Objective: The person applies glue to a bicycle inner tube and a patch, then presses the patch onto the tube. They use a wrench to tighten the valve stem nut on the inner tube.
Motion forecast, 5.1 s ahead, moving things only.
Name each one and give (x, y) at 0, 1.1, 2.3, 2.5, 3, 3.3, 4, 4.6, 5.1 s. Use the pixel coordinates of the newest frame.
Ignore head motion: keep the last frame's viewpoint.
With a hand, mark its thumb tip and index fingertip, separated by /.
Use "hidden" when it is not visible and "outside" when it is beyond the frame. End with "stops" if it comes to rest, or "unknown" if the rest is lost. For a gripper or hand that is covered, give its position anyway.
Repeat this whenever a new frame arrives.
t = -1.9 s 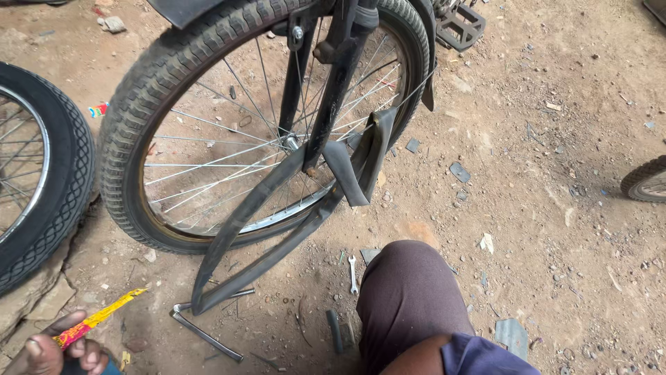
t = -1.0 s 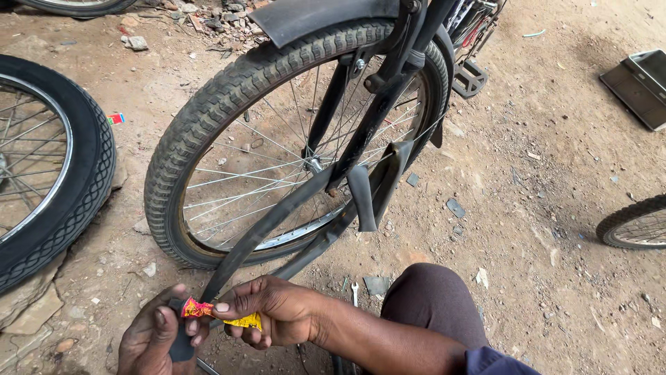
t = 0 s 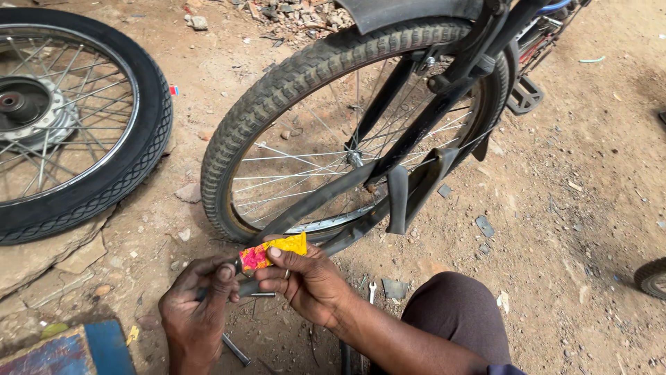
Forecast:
yellow and red glue tube: (273, 251) (285, 265) (266, 276) (267, 270) (270, 263) (264, 264) (266, 265) (270, 279) (266, 269)
black rubber patch: hidden (222, 311) (210, 311) (219, 309) (235, 304) (233, 305) (228, 309) (219, 320) (221, 313)
small black glue cap: (236, 266) (176, 270) (176, 275) (196, 267) (215, 260) (207, 262) (205, 262) (192, 282) (192, 273)
left hand: (230, 269)/(227, 251) (159, 272)/(187, 278) (152, 271)/(183, 277) (178, 262)/(211, 271) (195, 256)/(224, 257) (186, 260)/(222, 263) (183, 265)/(217, 267) (172, 275)/(200, 284) (171, 270)/(200, 273)
right hand: (278, 249)/(267, 240) (281, 272)/(291, 253) (264, 280)/(265, 258) (265, 274)/(266, 259) (265, 270)/(265, 254) (260, 271)/(263, 253) (261, 274)/(262, 260) (267, 287)/(267, 272) (262, 274)/(268, 265)

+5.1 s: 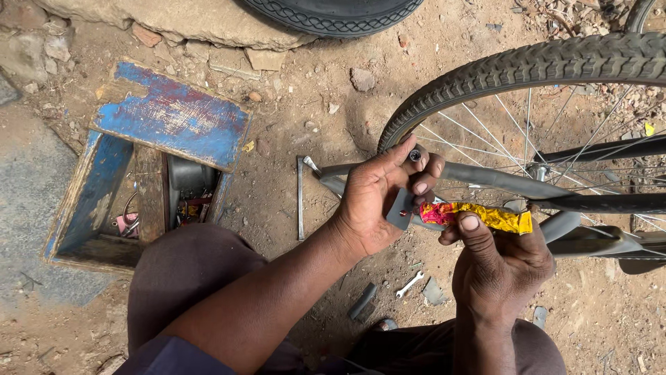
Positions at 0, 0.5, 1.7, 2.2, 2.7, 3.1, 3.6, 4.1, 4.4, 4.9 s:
yellow and red glue tube: (477, 216) (461, 243) hidden (384, 248) hidden hidden hidden hidden (371, 259) (507, 205)
black rubber patch: (402, 208) (385, 195) (402, 204) (398, 200) (402, 196) (384, 197) (382, 197) (379, 188) (383, 187) hidden
small black glue cap: (414, 155) (384, 136) (404, 161) (396, 152) (404, 152) (391, 150) (383, 151) (388, 145) (372, 135) hidden
left hand: (404, 137)/(415, 162) (373, 118)/(386, 150) (391, 138)/(418, 155) (385, 129)/(401, 158) (390, 128)/(412, 151) (384, 134)/(418, 129) (376, 132)/(408, 128) (378, 126)/(412, 127) (363, 116)/(383, 138) (370, 157)/(367, 150)
right hand: (472, 217)/(478, 214) (449, 252)/(456, 232) (387, 255)/(381, 207) (379, 252)/(375, 203) (374, 252)/(374, 194) (379, 244)/(383, 182) (375, 247)/(385, 184) (368, 249)/(386, 182) (385, 281)/(382, 214) (511, 220)/(544, 173)

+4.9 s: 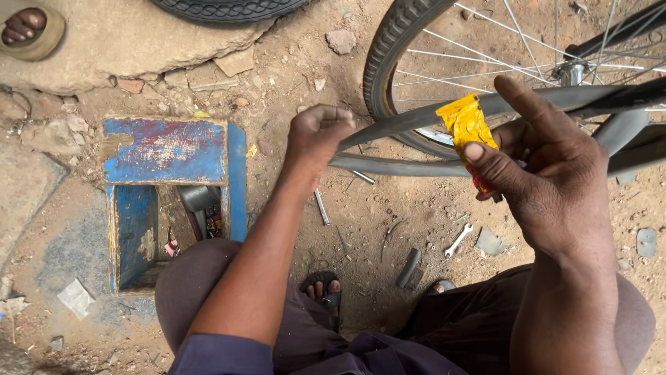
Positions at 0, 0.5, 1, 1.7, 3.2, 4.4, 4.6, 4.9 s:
yellow and red glue tube: (468, 135) (530, 124) (551, 118) (522, 170) (508, 197) hidden hidden hidden
grey bicycle inner tube: (421, 118) (470, 112) (583, 128) (423, 137) (407, 130) (502, 106) stops
left hand: (344, 127)/(342, 121) (346, 164)/(343, 157) (396, 196)/(382, 171) (406, 229)/(426, 182) (404, 213)/(436, 165) (421, 235)/(450, 183) (425, 234)/(454, 181) (427, 229)/(459, 174)
right hand: (472, 151)/(505, 83) (507, 151)/(532, 100) (515, 137)/(543, 113) (494, 181)/(528, 158) (476, 199)/(501, 175) (437, 214)/(418, 191) (438, 213)/(421, 184) (434, 211)/(415, 188)

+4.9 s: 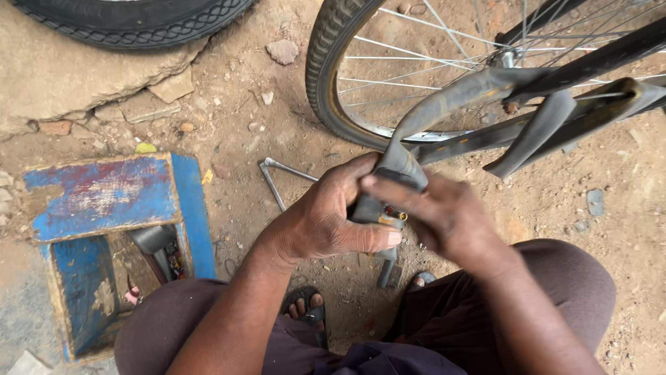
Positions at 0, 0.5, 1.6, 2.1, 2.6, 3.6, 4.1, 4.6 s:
yellow and red glue tube: hidden hidden (534, 195) (500, 195) (416, 221) hidden hidden hidden
grey bicycle inner tube: (418, 123) (405, 119) (401, 130) (405, 135) (407, 130) (412, 135) stops
left hand: (386, 242)/(412, 178) (383, 232)/(404, 172) (398, 237)/(406, 174) (392, 247)/(420, 191) (374, 250)/(418, 185) (388, 257)/(426, 189) (384, 254)/(423, 181) (388, 251)/(419, 172)
right hand: (400, 214)/(375, 197) (396, 221)/(377, 182) (500, 198)/(550, 191) (486, 198)/(522, 192) (431, 245)/(421, 209) (419, 246)/(400, 206) (427, 226)/(408, 187) (421, 215)/(413, 178)

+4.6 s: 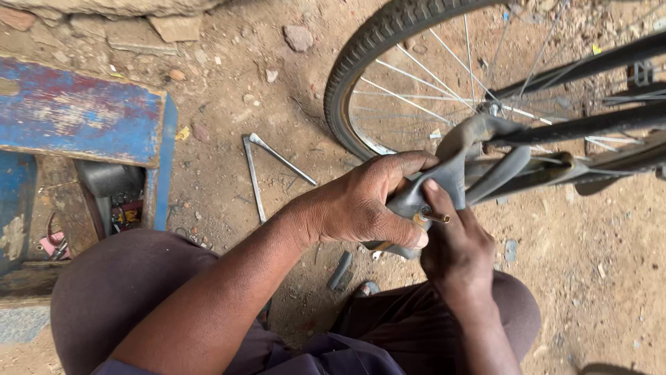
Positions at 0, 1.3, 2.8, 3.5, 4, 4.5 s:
yellow and red glue tube: hidden (404, 230) (495, 236) (533, 244) (482, 255) hidden
grey bicycle inner tube: (458, 141) (454, 128) (476, 135) (458, 144) (444, 141) (450, 132)
left hand: (416, 243)/(449, 177) (421, 216)/(438, 158) (435, 238)/(433, 188) (415, 261)/(445, 184) (409, 245)/(434, 180) (406, 243)/(435, 175)
right hand: (418, 219)/(427, 183) (388, 237)/(417, 185) (471, 254)/(518, 216) (500, 237)/(528, 227) (462, 249)/(496, 220) (414, 235)/(423, 198)

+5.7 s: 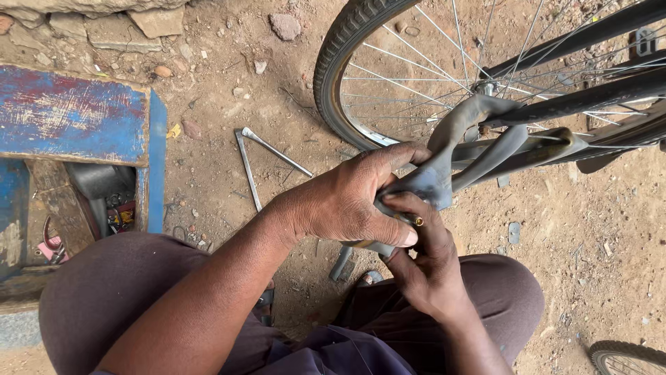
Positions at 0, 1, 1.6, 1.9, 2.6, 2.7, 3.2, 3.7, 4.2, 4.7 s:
yellow and red glue tube: hidden (480, 205) (416, 176) (374, 202) (371, 194) (368, 192) (371, 197) (372, 170) (377, 182) (198, 196)
black rubber patch: hidden hidden (330, 188) (338, 177) (339, 187) (342, 189) hidden hidden hidden hidden
grey bicycle inner tube: (450, 129) (413, 126) (429, 112) stops
left hand: (411, 242)/(434, 162) (418, 227)/(413, 174) (361, 140)/(356, 141) (359, 145)/(360, 119) (373, 148)/(366, 146) (376, 154)/(370, 146) (386, 161)/(378, 122) (379, 148)/(357, 112) (374, 140)/(356, 105) (387, 131)/(379, 104)
right hand: (384, 245)/(398, 198) (505, 198)/(495, 146) (447, 158)/(443, 133) (391, 187)/(392, 157) (383, 188)/(389, 172) (382, 186)/(388, 172) (383, 178)/(386, 167) (377, 175)/(392, 168) (378, 166)/(393, 167) (331, 198)/(331, 177)

